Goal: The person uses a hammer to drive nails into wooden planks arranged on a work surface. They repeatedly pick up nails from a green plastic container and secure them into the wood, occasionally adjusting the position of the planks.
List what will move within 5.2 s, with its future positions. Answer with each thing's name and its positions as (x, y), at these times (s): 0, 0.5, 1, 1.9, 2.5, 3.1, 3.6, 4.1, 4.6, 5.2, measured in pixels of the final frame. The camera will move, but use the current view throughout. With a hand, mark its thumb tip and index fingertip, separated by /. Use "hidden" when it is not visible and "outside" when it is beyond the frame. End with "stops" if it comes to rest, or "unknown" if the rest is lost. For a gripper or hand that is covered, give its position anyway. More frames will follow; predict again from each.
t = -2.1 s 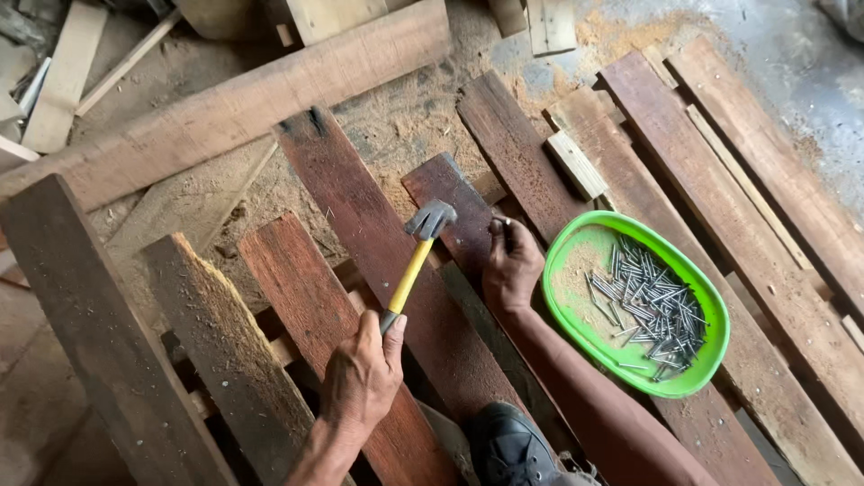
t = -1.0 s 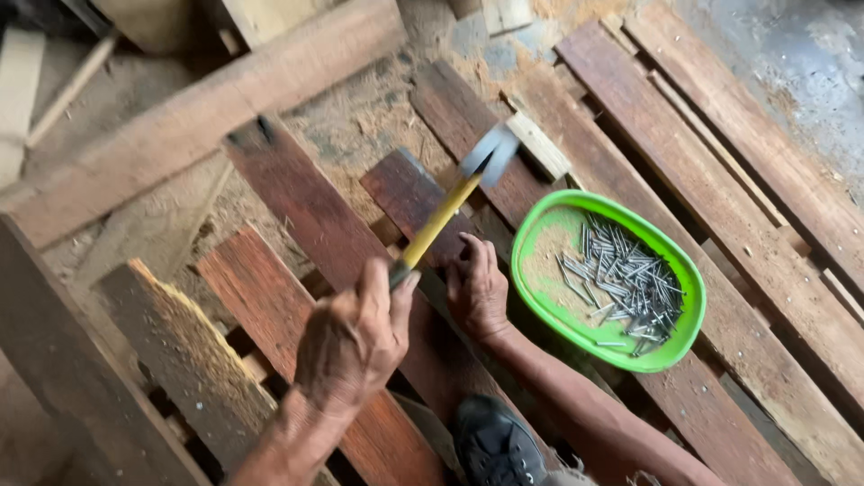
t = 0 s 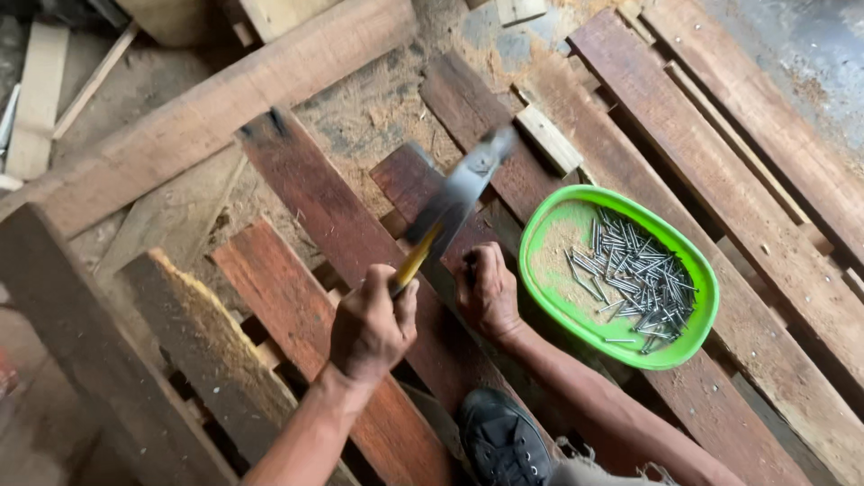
yellow-handled claw hammer: (425, 243) (427, 241) (415, 281) (411, 222) (435, 198) (482, 185) (492, 185) (477, 204) (492, 163) (459, 204)
left hand: (418, 298)/(403, 291) (411, 299)/(395, 311) (394, 327)/(377, 346) (392, 269)/(388, 290) (412, 243)/(401, 257) (447, 235)/(423, 245) (455, 230)/(432, 240) (449, 240)/(430, 250) (455, 224)/(433, 228) (436, 245)/(419, 257)
right hand: (465, 271)/(470, 270) (471, 277)/(473, 275) (514, 240)/(523, 233) (516, 176)/(517, 171) (507, 179)/(509, 181) (512, 185)/(509, 187) (508, 207)/(528, 182) (511, 220)/(529, 189) (511, 218)/(530, 190) (549, 182)/(578, 157)

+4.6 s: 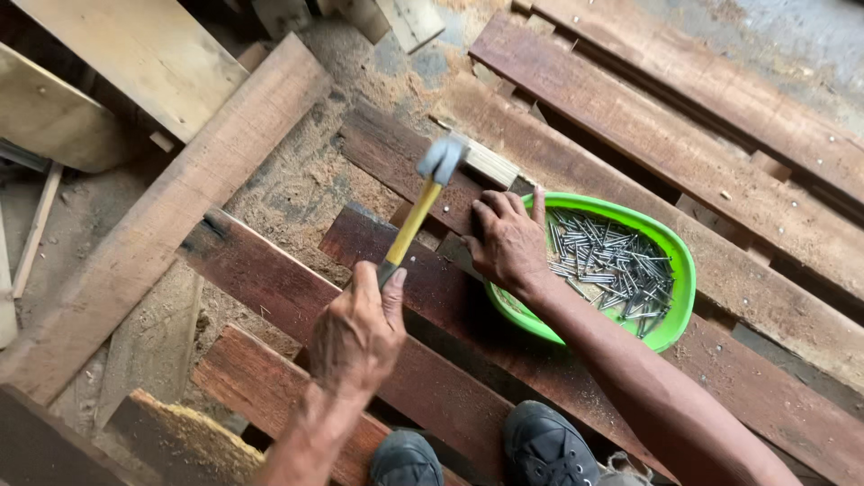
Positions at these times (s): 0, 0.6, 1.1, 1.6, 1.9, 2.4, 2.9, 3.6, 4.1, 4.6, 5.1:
yellow-handled claw hammer: (416, 219) (406, 255) (406, 263) (407, 265) (405, 265) (405, 264) (398, 252) (445, 211) (456, 163) (478, 167) (451, 210)
small pale wooden block: (486, 162) (478, 170) (472, 131) (578, 246) (568, 310) stops
steel nail: hidden hidden hidden hidden hidden (573, 240) (488, 175) (479, 181) (471, 182) hidden hidden
left hand: (398, 292)/(380, 300) (396, 303)/(384, 319) (400, 310)/(381, 322) (401, 313)/(379, 325) (400, 312)/(377, 325) (400, 313)/(378, 325) (392, 305)/(381, 323) (424, 262)/(410, 282) (437, 242)/(421, 256) (459, 243)/(441, 247) (443, 264)/(423, 260)
right hand: (462, 249)/(471, 216) (487, 203)/(507, 170) (488, 148)/(505, 142) (603, 255)/(589, 258) (581, 243)/(593, 237) (570, 244)/(566, 234) (479, 181)/(483, 179) (471, 182)/(468, 173) (483, 191)/(484, 188) (520, 198)/(519, 203) (522, 200)/(522, 202)

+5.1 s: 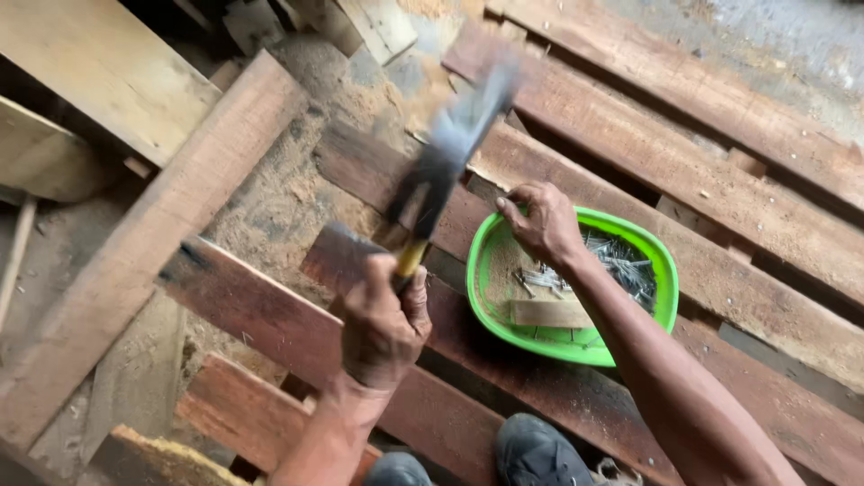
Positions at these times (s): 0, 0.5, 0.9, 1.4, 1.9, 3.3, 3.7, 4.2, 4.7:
yellow-handled claw hammer: (425, 223) (414, 220) (421, 231) (463, 219) (556, 185) (520, 210) (518, 206) (579, 148) (574, 193)
green plastic container of nails: (571, 286) (571, 286) (571, 286) (563, 282) (657, 223) (708, 182) stops
steel nail: hidden hidden hidden hidden hidden hidden (726, 115) (659, 153) (592, 122)
left hand: (419, 278)/(400, 275) (406, 277)/(388, 287) (408, 276)/(398, 291) (472, 281)/(452, 281) (565, 247)/(554, 259) (506, 256)/(495, 259) (525, 256)/(506, 263) (597, 220)/(583, 219) (541, 258)/(529, 247)
right hand: (501, 205)/(502, 206) (526, 192)/(526, 181) (636, 225)/(638, 211) (650, 272)/(662, 278) (729, 188)/(728, 197) (688, 150)/(690, 159) (697, 160)/(692, 145) (610, 215)/(609, 212) (542, 269)/(544, 264)

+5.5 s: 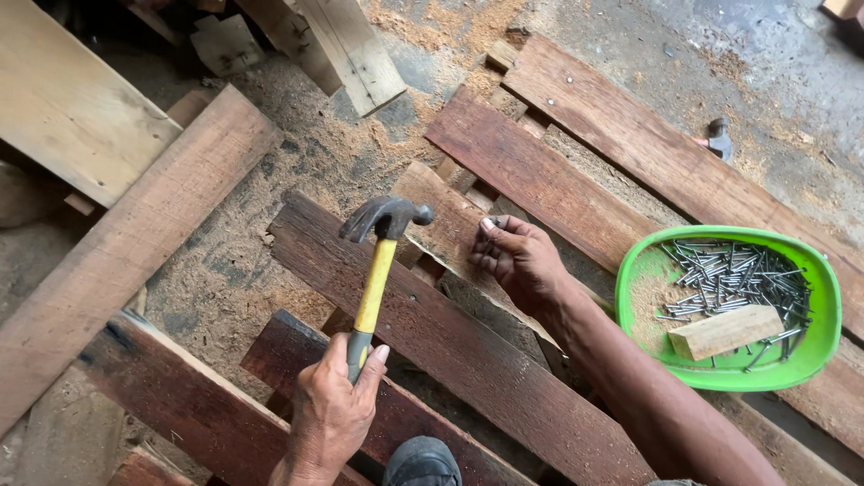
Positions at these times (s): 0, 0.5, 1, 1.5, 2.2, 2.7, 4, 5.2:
yellow-handled claw hammer: (377, 281) (399, 293) (428, 301) (444, 291) (429, 228) (363, 203) (417, 273) (425, 265)
steel nail: (486, 224) (460, 239) hidden hidden (456, 245) stops
left hand: (384, 353)/(366, 359) (387, 359)/(377, 356) (405, 369)/(385, 374) (417, 362)/(397, 360) (415, 342)/(390, 334) (390, 367)/(361, 350) (398, 348)/(378, 354) (412, 336)/(397, 336)
right hand: (482, 228)/(483, 228) (452, 243)/(451, 235) (453, 247)/(446, 246) (479, 251)/(479, 244) (533, 246)/(519, 246) (534, 245)/(524, 250) (508, 291)/(502, 284) (473, 220)/(469, 215)

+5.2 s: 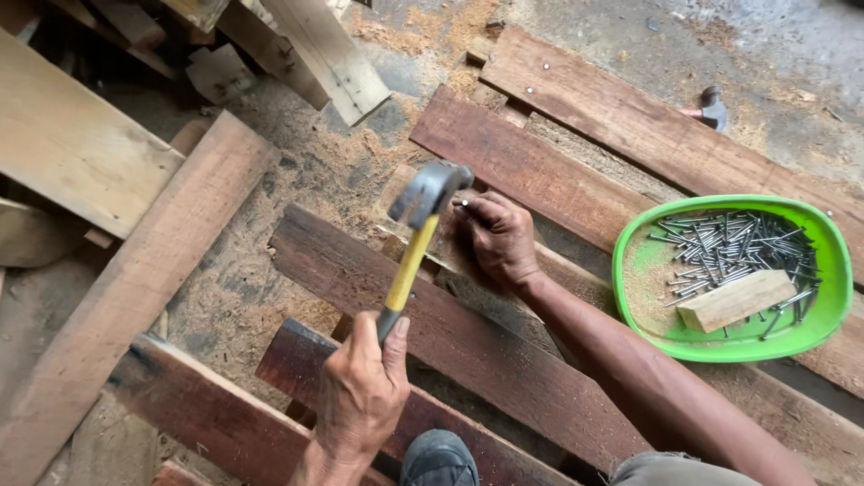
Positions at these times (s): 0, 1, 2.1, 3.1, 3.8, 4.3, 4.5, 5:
yellow-handled claw hammer: (412, 257) (423, 241) (359, 282) (452, 176) (466, 146) (463, 142) (470, 192) (464, 181)
left hand: (404, 325)/(392, 327) (403, 309)/(387, 320) (405, 324)/(376, 306) (436, 259)/(426, 251) (453, 243)/(435, 236) (460, 239)/(443, 227) (444, 252)/(431, 265) (441, 250)/(429, 262)
right hand: (459, 209)/(455, 205) (512, 231)/(519, 208) (517, 217)/(512, 209) (487, 159)/(487, 155) (499, 165)/(501, 146) (660, 244)/(678, 222) (668, 237)/(668, 234) (708, 211)/(717, 192)

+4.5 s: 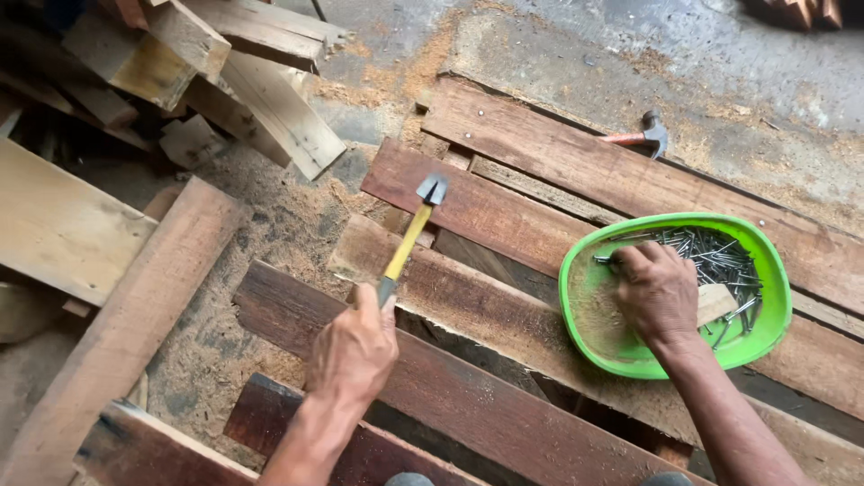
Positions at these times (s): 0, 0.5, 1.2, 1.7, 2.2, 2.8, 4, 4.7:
yellow-handled claw hammer: (409, 239) (402, 230) (397, 247) (388, 238) (396, 190) (423, 195) (258, 78) (446, 195)
steel nail: hidden hidden hidden (471, 160) (455, 167) hidden (447, 171) hidden
left hand: (388, 298)/(379, 311) (384, 297)/(376, 308) (385, 300)/(370, 303) (381, 301)/(369, 312) (385, 260)/(377, 271) (398, 249)/(392, 257) (345, 218)/(341, 221) (429, 257)/(409, 263)
right hand: (613, 262)/(613, 258) (636, 237)/(642, 219) (553, 163)/(550, 171) (464, 163)/(463, 163) (449, 172)/(450, 164) (449, 173)/(448, 170) (482, 185)/(488, 166) (484, 198)/(489, 183)

